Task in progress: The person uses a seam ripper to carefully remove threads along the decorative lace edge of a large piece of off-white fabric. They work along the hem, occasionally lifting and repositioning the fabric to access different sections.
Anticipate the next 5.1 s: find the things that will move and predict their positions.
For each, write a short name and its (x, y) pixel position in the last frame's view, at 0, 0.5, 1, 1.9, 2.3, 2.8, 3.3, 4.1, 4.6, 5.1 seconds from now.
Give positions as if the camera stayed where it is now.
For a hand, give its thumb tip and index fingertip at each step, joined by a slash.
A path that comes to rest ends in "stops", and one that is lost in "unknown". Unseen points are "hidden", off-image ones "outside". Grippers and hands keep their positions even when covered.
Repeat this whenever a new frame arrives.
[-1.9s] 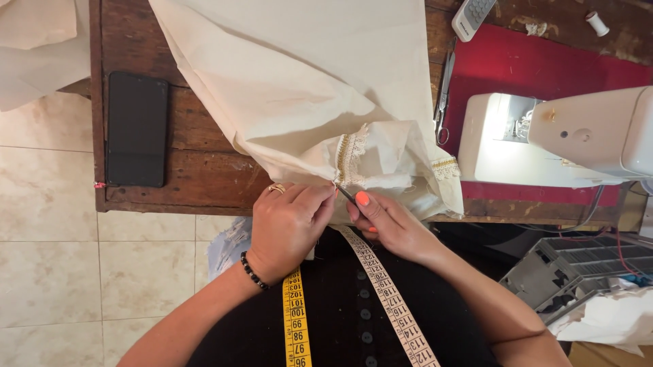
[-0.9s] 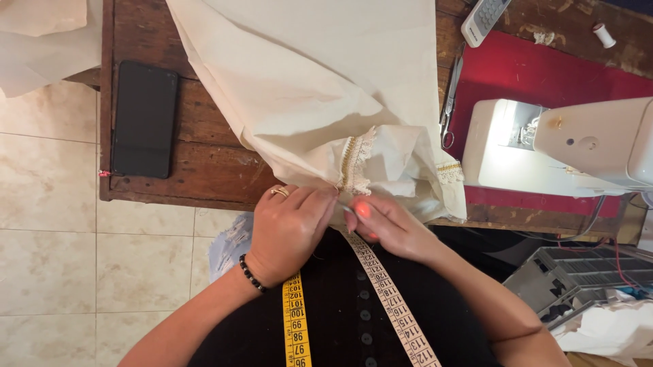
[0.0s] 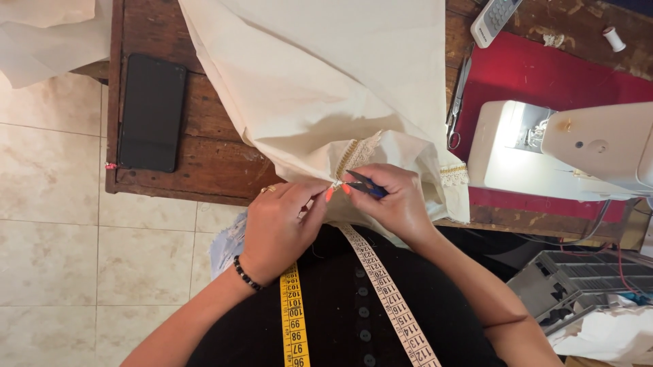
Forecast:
blue-handled thread snips: (367, 186) (384, 194) (356, 203) (355, 202) (353, 201) (351, 203) (351, 202) (373, 193) (362, 187) (363, 182)
left hand: (327, 193)/(331, 186) (337, 193)/(341, 192) (340, 189)/(344, 189) (338, 188)/(342, 189) (341, 190)/(345, 191) (339, 188)/(348, 193) (343, 194)/(349, 196) (342, 196)/(345, 193) (331, 195)/(329, 192) (328, 191)/(335, 187)
right hand: (342, 187)/(343, 180) (384, 192)/(366, 189) (365, 208)/(358, 208) (364, 208)/(359, 210) (363, 207)/(359, 209) (354, 207)/(358, 210) (351, 204)/(360, 215) (353, 195)/(352, 175) (350, 188)/(345, 175) (353, 178)/(347, 167)

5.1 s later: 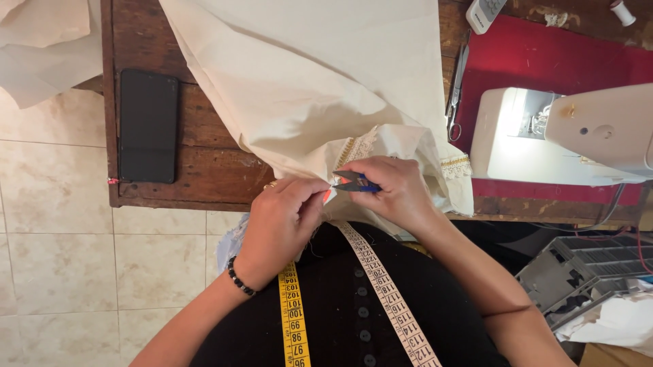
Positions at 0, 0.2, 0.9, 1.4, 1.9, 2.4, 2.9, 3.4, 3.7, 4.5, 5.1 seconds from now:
blue-handled thread snips: (358, 182) (364, 183) (375, 203) (356, 196) (348, 193) (361, 207) (350, 198) (345, 194) (343, 193) (367, 183) (368, 183)
left hand: (323, 194)/(329, 189) (342, 201)/(330, 184) (334, 186)/(339, 185) (337, 185)/(341, 190) (335, 191)/(344, 187) (327, 197)/(335, 190) (328, 205)/(335, 198) (329, 206)/(338, 199) (327, 208)/(335, 199) (325, 200)/(324, 196) (338, 200)/(320, 190)
right hand: (348, 178)/(340, 168) (350, 182)/(345, 171) (371, 208)/(366, 205) (360, 201)/(356, 197) (354, 199)/(352, 200) (364, 208)/(359, 208) (360, 202)/(353, 205) (354, 197)/(354, 216) (349, 194)/(350, 222) (339, 187)/(347, 177) (347, 185)/(350, 177)

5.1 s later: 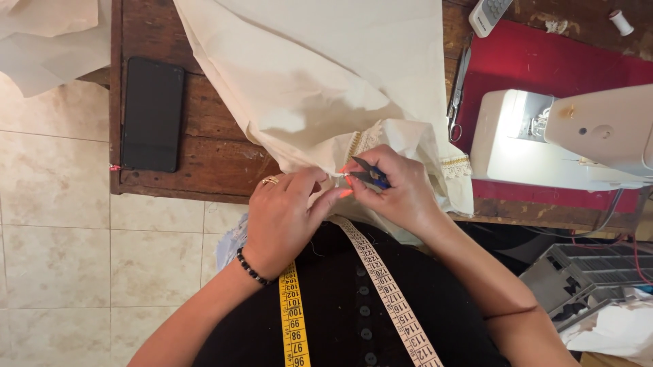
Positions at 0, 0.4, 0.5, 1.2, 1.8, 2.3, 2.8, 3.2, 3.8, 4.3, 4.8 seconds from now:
blue-handled thread snips: (370, 175) (366, 169) (382, 173) (351, 189) (347, 189) (340, 188) (360, 187) (355, 178) (381, 174) (351, 189) (347, 188)
left hand: (340, 191)/(322, 181) (325, 181)/(325, 179) (326, 182)/(327, 180) (331, 186)/(336, 183) (330, 190)/(334, 188) (332, 198)/(334, 197) (322, 189)/(323, 189) (309, 188)/(309, 182) (331, 185)/(332, 182) (328, 189)/(331, 184) (327, 190)/(331, 187)
right hand: (350, 176)/(353, 169) (347, 166)/(350, 162) (348, 186)/(364, 164) (363, 184)/(349, 207) (354, 186)/(347, 212) (347, 185)/(344, 216) (346, 188)/(339, 173) (342, 174)/(342, 163) (356, 189)/(369, 156) (362, 185)/(347, 211) (355, 182)/(341, 209)

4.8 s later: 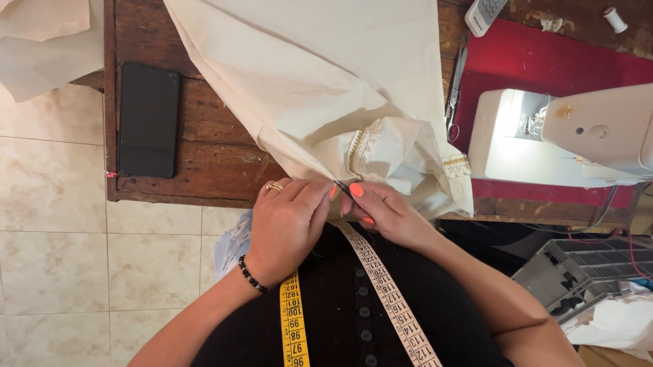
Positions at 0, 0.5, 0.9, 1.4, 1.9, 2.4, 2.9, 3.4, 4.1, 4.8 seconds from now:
blue-handled thread snips: (347, 191) (347, 192) (370, 190) (362, 180) (349, 199) (349, 197) (346, 193) (346, 192) (379, 208) (363, 172)
left hand: (326, 194)/(331, 190) (327, 195)/(332, 193) (324, 195)/(323, 190) (324, 192)/(316, 183) (322, 192)/(328, 189) (322, 194)/(330, 191) (322, 194)/(328, 190) (325, 194)/(329, 190) (328, 191)/(327, 185) (325, 184)/(327, 178)
right hand: (355, 185)/(341, 212) (347, 175)/(344, 210) (338, 202)/(343, 164) (349, 178)/(346, 167) (363, 200)/(344, 209) (352, 183)/(360, 227) (354, 187)/(346, 220) (355, 188)/(343, 216) (357, 224)/(343, 202) (352, 164)/(345, 158)

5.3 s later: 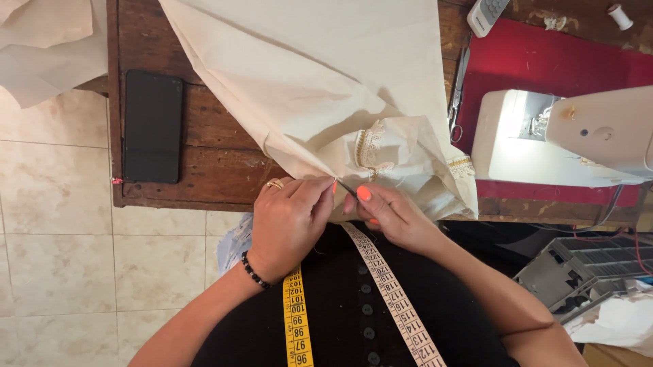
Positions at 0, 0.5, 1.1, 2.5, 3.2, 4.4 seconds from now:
blue-handled thread snips: (351, 191) (348, 188) (345, 190) (346, 192) (343, 194) (388, 132)
left hand: (327, 187)/(332, 185) (324, 188)/(331, 186) (325, 190)/(330, 187) (327, 194)/(331, 192) (330, 196)/(332, 195) (328, 142)/(331, 125)
right hand: (362, 185)/(364, 220) (356, 184)/(352, 216) (351, 186)/(343, 211) (355, 194)/(350, 221) (345, 190)/(356, 226) (375, 133)/(380, 118)

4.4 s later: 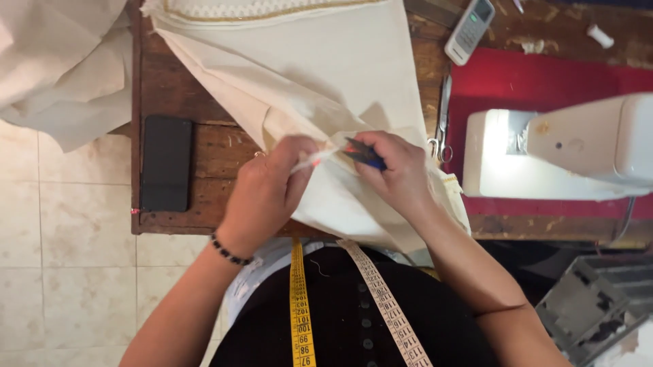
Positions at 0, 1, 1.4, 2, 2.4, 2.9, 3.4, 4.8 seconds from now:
off-white fabric with lace trim: (318, 106) (286, 103) (293, 112) (291, 106) (284, 107) (286, 116) (282, 112) (272, 108)
blue-handled thread snips: (365, 155) (362, 217) (361, 241) (302, 261) (361, 242) (299, 290) (463, 214) (412, 173)
left hand: (308, 166)/(310, 152) (274, 214)/(274, 208) (269, 218)/(270, 212) (242, 204)/(246, 200) (239, 220)/(237, 219) (288, 236)/(302, 215) (196, 169)/(222, 161) (185, 200)/(184, 198)
right hand: (354, 157)/(356, 143) (313, 233)/(302, 231) (321, 244)/(351, 220) (285, 272)/(276, 262) (338, 240)/(332, 228) (278, 298)/(280, 283) (437, 199)/(450, 191) (391, 177)/(394, 176)

